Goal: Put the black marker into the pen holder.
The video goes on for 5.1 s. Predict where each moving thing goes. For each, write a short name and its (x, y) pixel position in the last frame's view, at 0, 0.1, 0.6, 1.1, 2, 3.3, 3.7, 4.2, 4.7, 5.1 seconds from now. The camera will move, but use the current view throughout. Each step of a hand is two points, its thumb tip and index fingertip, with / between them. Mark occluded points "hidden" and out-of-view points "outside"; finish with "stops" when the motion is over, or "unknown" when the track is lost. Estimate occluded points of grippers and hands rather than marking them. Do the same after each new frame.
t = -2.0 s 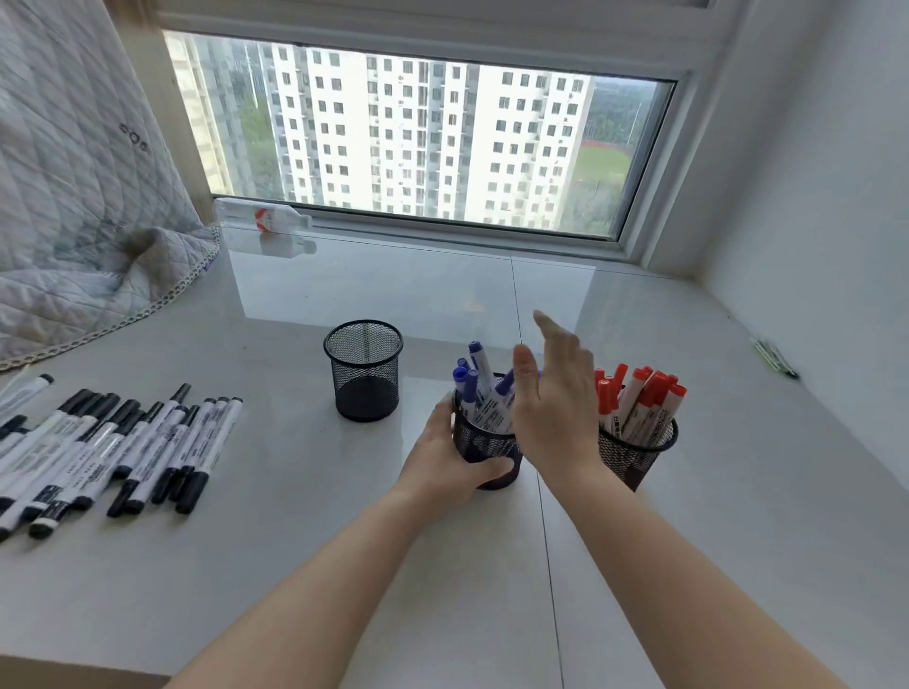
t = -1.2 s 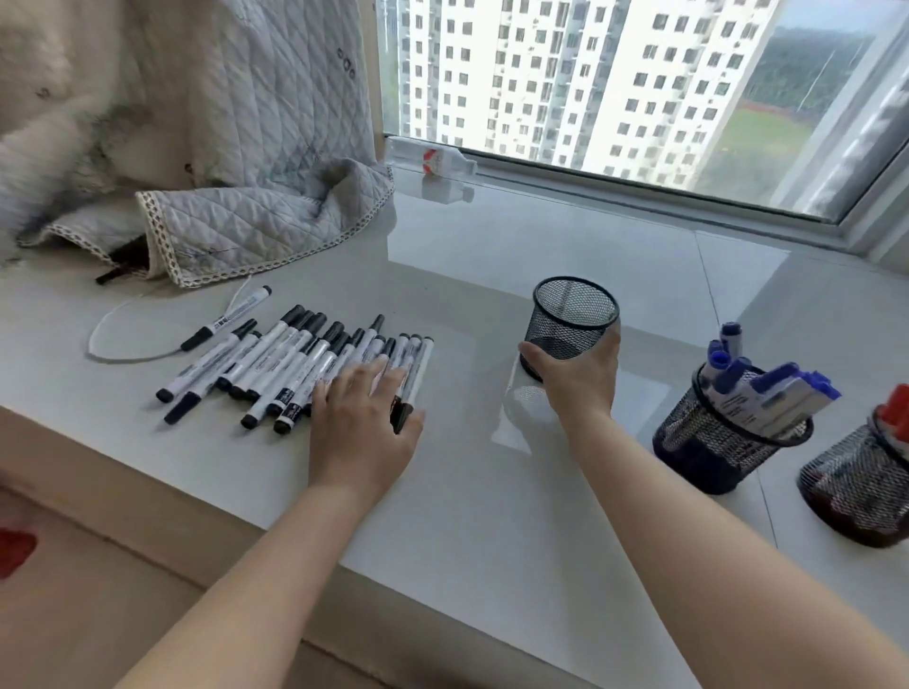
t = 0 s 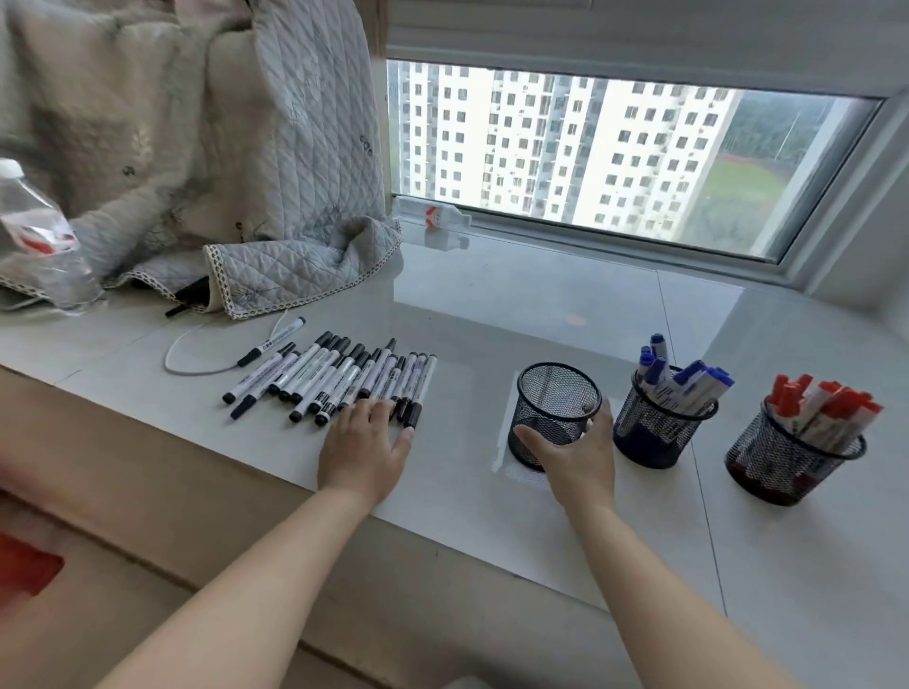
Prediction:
bunch of black markers: (374, 379) (374, 379) (374, 379) (364, 368) (367, 361) (523, 352) (534, 378) (535, 399) stops
bunch of black markers: (415, 388) (415, 388) (415, 388) (422, 388) (453, 376) (569, 394) (569, 398) (567, 404) (578, 398) (578, 398)
left hand: (407, 424)/(388, 397) (403, 420)/(386, 397) (357, 377)/(347, 365) (387, 364)/(354, 350) (375, 369)/(359, 362) (546, 347)/(541, 355) (549, 343)/(543, 354) (552, 362)/(554, 355) (389, 370)/(389, 356) (262, 364)/(250, 359)
right hand: (517, 426)/(592, 394) (522, 416)/(608, 382) (428, 369)/(429, 355) (407, 369)/(436, 363) (446, 386)/(452, 388) (566, 355)/(580, 347) (576, 340)/(563, 339) (580, 345)/(558, 348) (421, 342)/(410, 332) (409, 383)/(442, 378)

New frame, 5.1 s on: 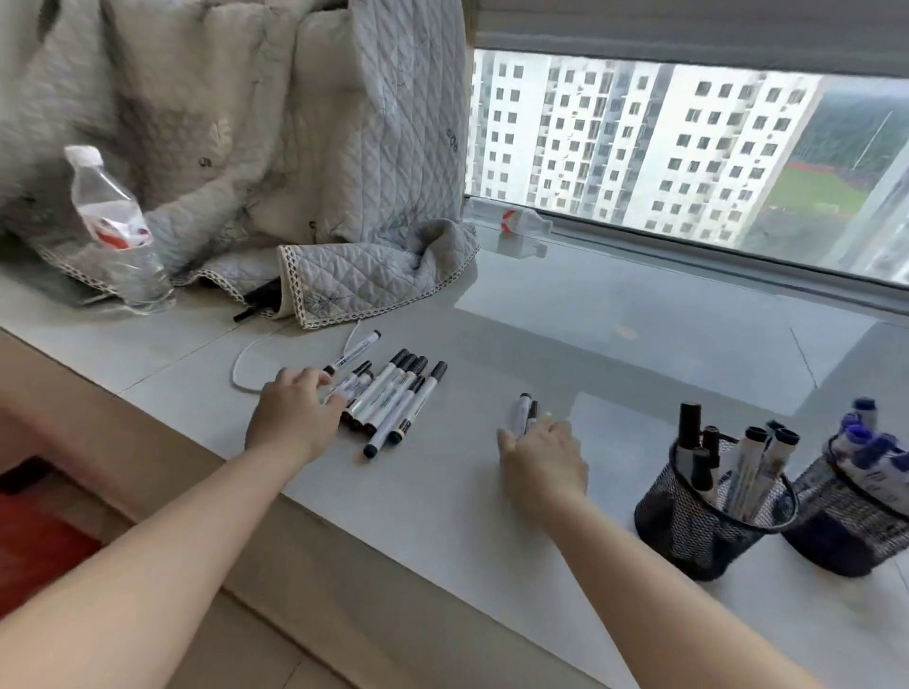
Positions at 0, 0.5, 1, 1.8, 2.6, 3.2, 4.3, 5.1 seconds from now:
bunch of black markers: (338, 393) (343, 395) (352, 384) (338, 397) (582, 360) (666, 356) (673, 398) (739, 481)
bunch of black markers: (523, 433) (456, 410) (443, 396) (491, 438) (820, 388) (859, 437) (770, 492) (782, 493)
left hand: (339, 388)/(324, 380) (361, 383)/(339, 379) (359, 385)/(326, 373) (350, 411)/(328, 418) (608, 371)/(594, 403) (699, 352)/(684, 379) (708, 392)/(693, 404) (753, 453)/(751, 428)
right hand: (509, 424)/(543, 419) (425, 388)/(471, 377) (428, 390)/(457, 386) (497, 448)/(505, 439) (723, 362)/(789, 420) (794, 406)/(774, 430) (738, 457)/(746, 473) (787, 446)/(770, 408)

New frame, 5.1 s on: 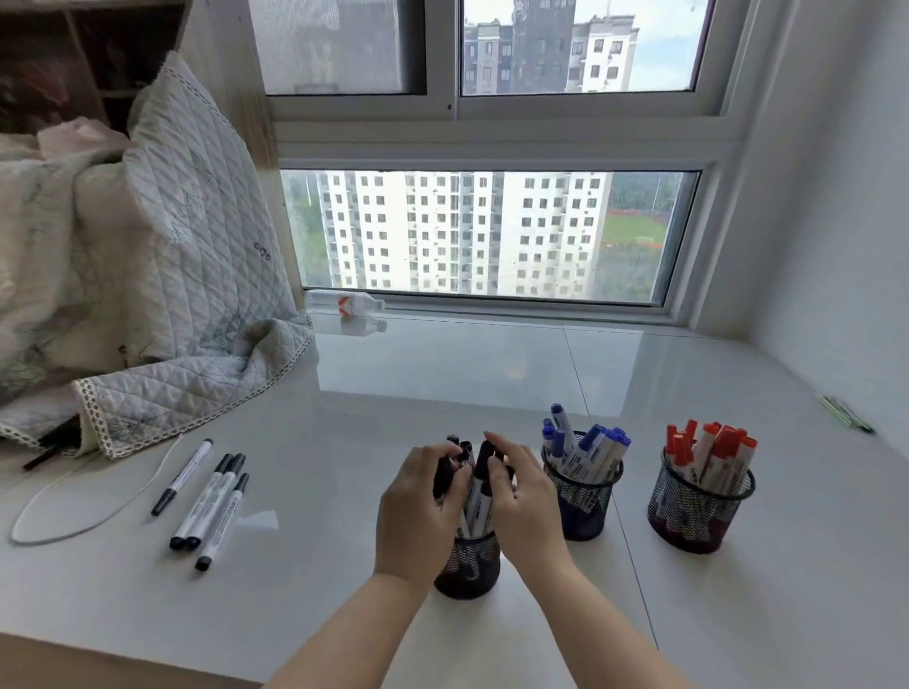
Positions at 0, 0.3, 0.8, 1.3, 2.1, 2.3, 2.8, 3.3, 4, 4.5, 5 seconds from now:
pair of black markers: hidden hidden hidden (190, 483) (197, 466) (199, 479) (296, 512) (362, 453) (432, 504) (467, 525) (449, 537)
pair of black markers: (219, 511) (219, 511) (219, 511) (219, 511) (254, 523) (270, 529) (398, 460) (520, 466) (515, 524) (493, 527) (493, 536)
left hand: (464, 468)/(458, 450) (448, 481)/(446, 450) (211, 505)/(207, 492) (197, 502)/(172, 473) (193, 474)/(179, 472) (197, 487)/(175, 491) (316, 528)/(306, 572) (394, 442)/(388, 488) (461, 488)/(452, 444) (452, 482)/(470, 475) (453, 545)/(435, 482)
right hand: (492, 455)/(479, 430) (488, 454)/(477, 431) (291, 492)/(282, 485) (235, 491)/(256, 500) (237, 501)/(267, 489) (254, 538)/(281, 519) (359, 443)/(385, 461) (496, 426)/(502, 471) (496, 489)/(496, 516) (505, 490)/(481, 471) (498, 518)/(513, 491)

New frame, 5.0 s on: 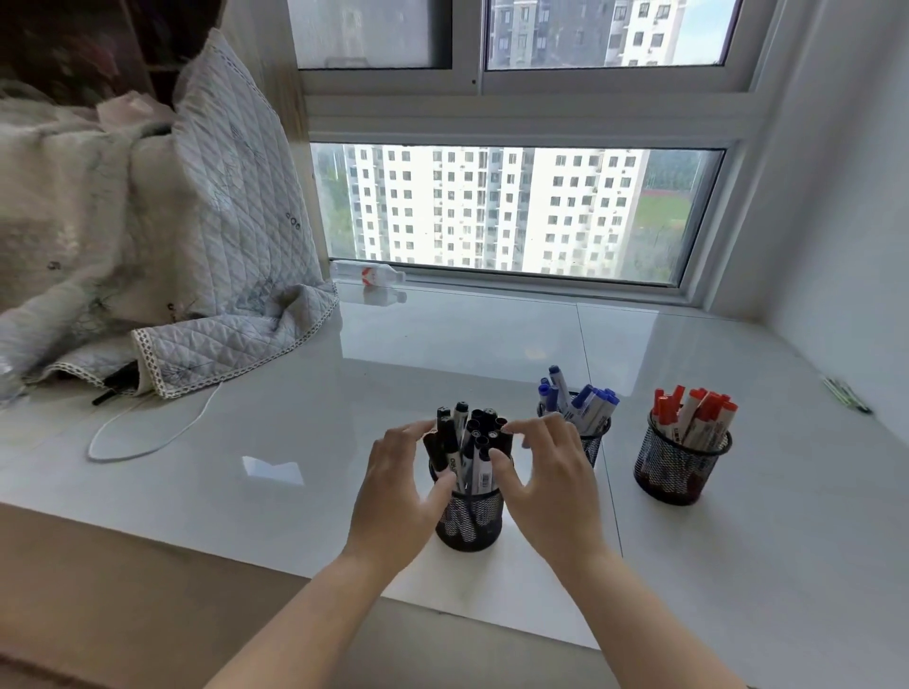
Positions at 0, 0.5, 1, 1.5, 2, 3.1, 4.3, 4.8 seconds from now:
black-capped white marker: hidden hidden (463, 454) (473, 451) (440, 376) (374, 397) (431, 453) (461, 493)
black-capped white marker: hidden (469, 476) (479, 462) (519, 438) (554, 377) (493, 449) (503, 470) hidden
left hand: (451, 473)/(438, 420) (466, 443)/(482, 417) (454, 426)/(478, 425) (481, 432)/(470, 430) (416, 342)/(418, 336) (404, 397)/(425, 414) (439, 445)/(413, 430) (453, 465)/(448, 450)
right hand: (490, 452)/(504, 431) (457, 464)/(481, 474) (461, 441)/(480, 455) (525, 410)/(528, 424) (584, 363)/(577, 372) (479, 450)/(484, 455) (474, 477)/(486, 477) (492, 485)/(498, 479)

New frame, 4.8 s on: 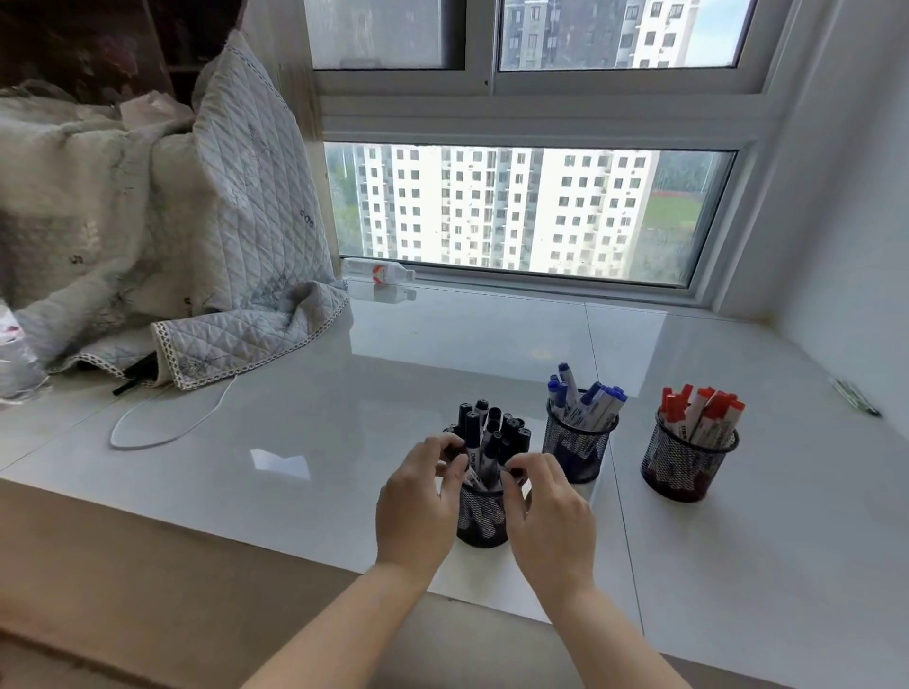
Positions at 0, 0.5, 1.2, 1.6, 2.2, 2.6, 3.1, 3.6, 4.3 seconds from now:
black-capped white marker: hidden hidden hidden (481, 456) (478, 455) (479, 432) (423, 332) (370, 355) (414, 372)
black-capped white marker: hidden hidden hidden (508, 457) (506, 455) (507, 435) (559, 327) (602, 372) (549, 443)
left hand: (465, 456)/(460, 442) (471, 446)/(464, 418) (487, 426)/(496, 403) (487, 427)/(492, 413) (484, 421)/(482, 412) (484, 396)/(479, 388) (381, 310)/(379, 320) (402, 375)/(403, 366) (450, 394)/(444, 401)
right hand: (502, 477)/(508, 470) (502, 454)/(525, 446) (511, 426)/(514, 413) (516, 423)/(500, 425) (512, 437)/(502, 425) (505, 402)/(502, 394) (601, 310)/(608, 317) (562, 377)/(564, 370) (511, 459)/(512, 459)

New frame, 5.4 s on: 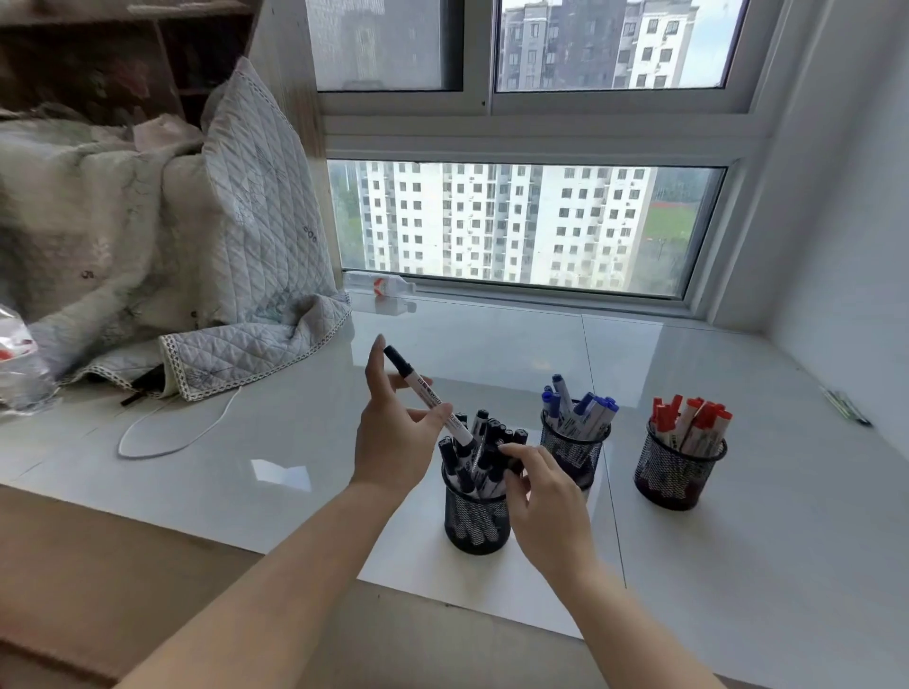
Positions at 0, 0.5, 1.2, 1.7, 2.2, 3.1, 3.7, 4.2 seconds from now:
black mesh pen holder: (479, 509) (479, 509) (458, 515) (450, 511) (455, 500) stops
black-capped white marker: (429, 398) (460, 447) (453, 483) hidden hidden hidden hidden hidden
black-capped white marker: hidden hidden hidden hidden (482, 470) (559, 436) (543, 422) (562, 371)
black-capped white marker: hidden hidden hidden hidden hidden hidden (457, 388) (306, 375)
left hand: (448, 401)/(385, 335) (453, 415)/(438, 393) (442, 458)/(455, 432) (466, 500)/(423, 447) (444, 475)/(412, 429) (509, 432)/(492, 401) (443, 346)/(426, 352) (346, 387)/(340, 379)
right hand: (507, 470)/(497, 445) (507, 484)/(502, 471) (469, 512)/(459, 498) (496, 433)/(472, 424) (489, 456)/(476, 446) (577, 382)/(574, 400) (561, 377)/(561, 395) (535, 397)/(543, 381)

